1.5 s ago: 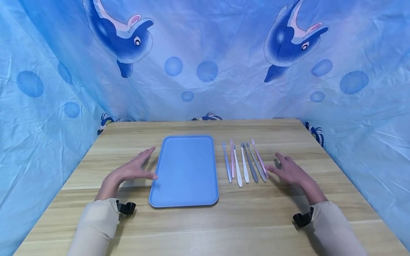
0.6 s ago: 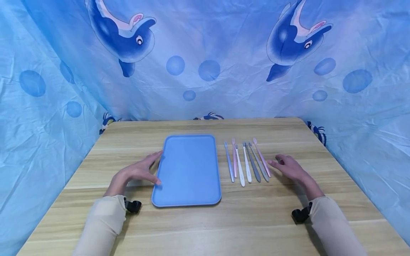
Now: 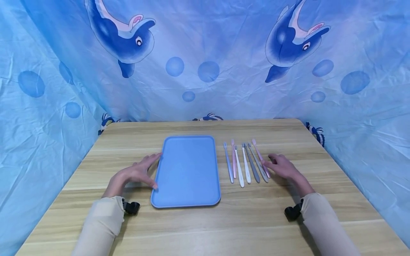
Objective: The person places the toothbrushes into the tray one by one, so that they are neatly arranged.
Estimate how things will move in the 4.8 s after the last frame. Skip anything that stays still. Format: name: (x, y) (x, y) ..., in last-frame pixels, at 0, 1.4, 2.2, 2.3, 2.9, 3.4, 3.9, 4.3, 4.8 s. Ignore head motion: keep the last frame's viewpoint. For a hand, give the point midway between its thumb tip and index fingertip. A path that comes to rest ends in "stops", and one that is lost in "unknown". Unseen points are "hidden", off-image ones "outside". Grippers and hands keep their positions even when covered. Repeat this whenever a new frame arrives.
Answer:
pink toothbrush: (261, 158) (261, 157) (264, 158) (264, 158) (267, 157) (268, 150) (259, 145) (249, 145) (234, 145)
right hand: (263, 159) (261, 157) (260, 159) (260, 159) (264, 158) (265, 152) (254, 148) (244, 147) (229, 146)

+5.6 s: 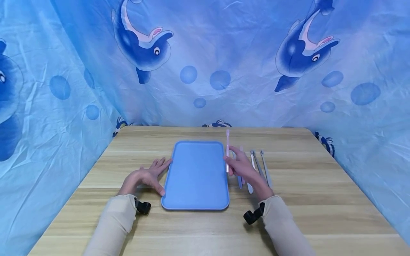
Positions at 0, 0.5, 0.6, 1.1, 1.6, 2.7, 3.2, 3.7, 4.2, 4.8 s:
pink toothbrush: (227, 151) (219, 152) (217, 152) (209, 154) (201, 156) (188, 162) (184, 164) (179, 167) (176, 170) (174, 170)
right hand: (223, 152) (214, 153) (212, 153) (204, 155) (195, 158) (182, 163) (177, 165) (172, 168) (167, 172) (165, 173)

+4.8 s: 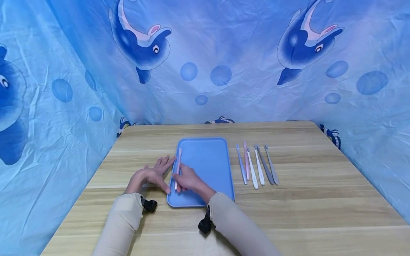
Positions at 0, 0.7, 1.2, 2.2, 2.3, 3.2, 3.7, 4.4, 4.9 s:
right hand: (169, 172) (168, 175) (169, 174) (182, 163) (183, 163) (199, 157) (210, 153) (222, 150) (231, 149)

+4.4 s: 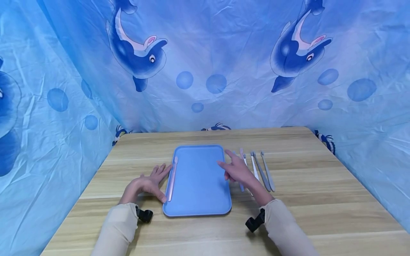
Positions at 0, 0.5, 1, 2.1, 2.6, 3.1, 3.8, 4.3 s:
right hand: (218, 156) (227, 155) (237, 154) (251, 154) (256, 156) (259, 158) (264, 162) (265, 165)

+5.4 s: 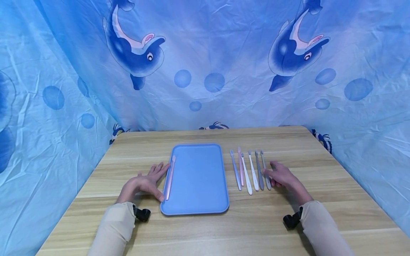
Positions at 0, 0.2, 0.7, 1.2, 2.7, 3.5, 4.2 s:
light gray toothbrush: (266, 171) (266, 171) (268, 171) (269, 171) (258, 158) (244, 156) (232, 155)
right hand: (264, 166) (264, 167) (265, 169) (265, 168) (254, 155) (240, 152) (227, 150)

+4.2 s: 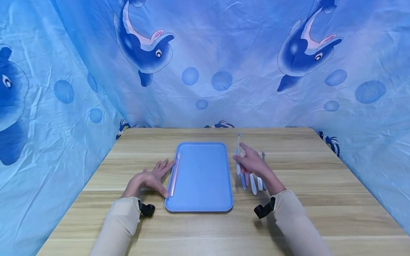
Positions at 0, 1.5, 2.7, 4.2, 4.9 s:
light gray toothbrush: (238, 154) (218, 155) (202, 159) (186, 171) (181, 174)
right hand: (233, 150) (213, 149) (195, 154) (180, 166) (174, 171)

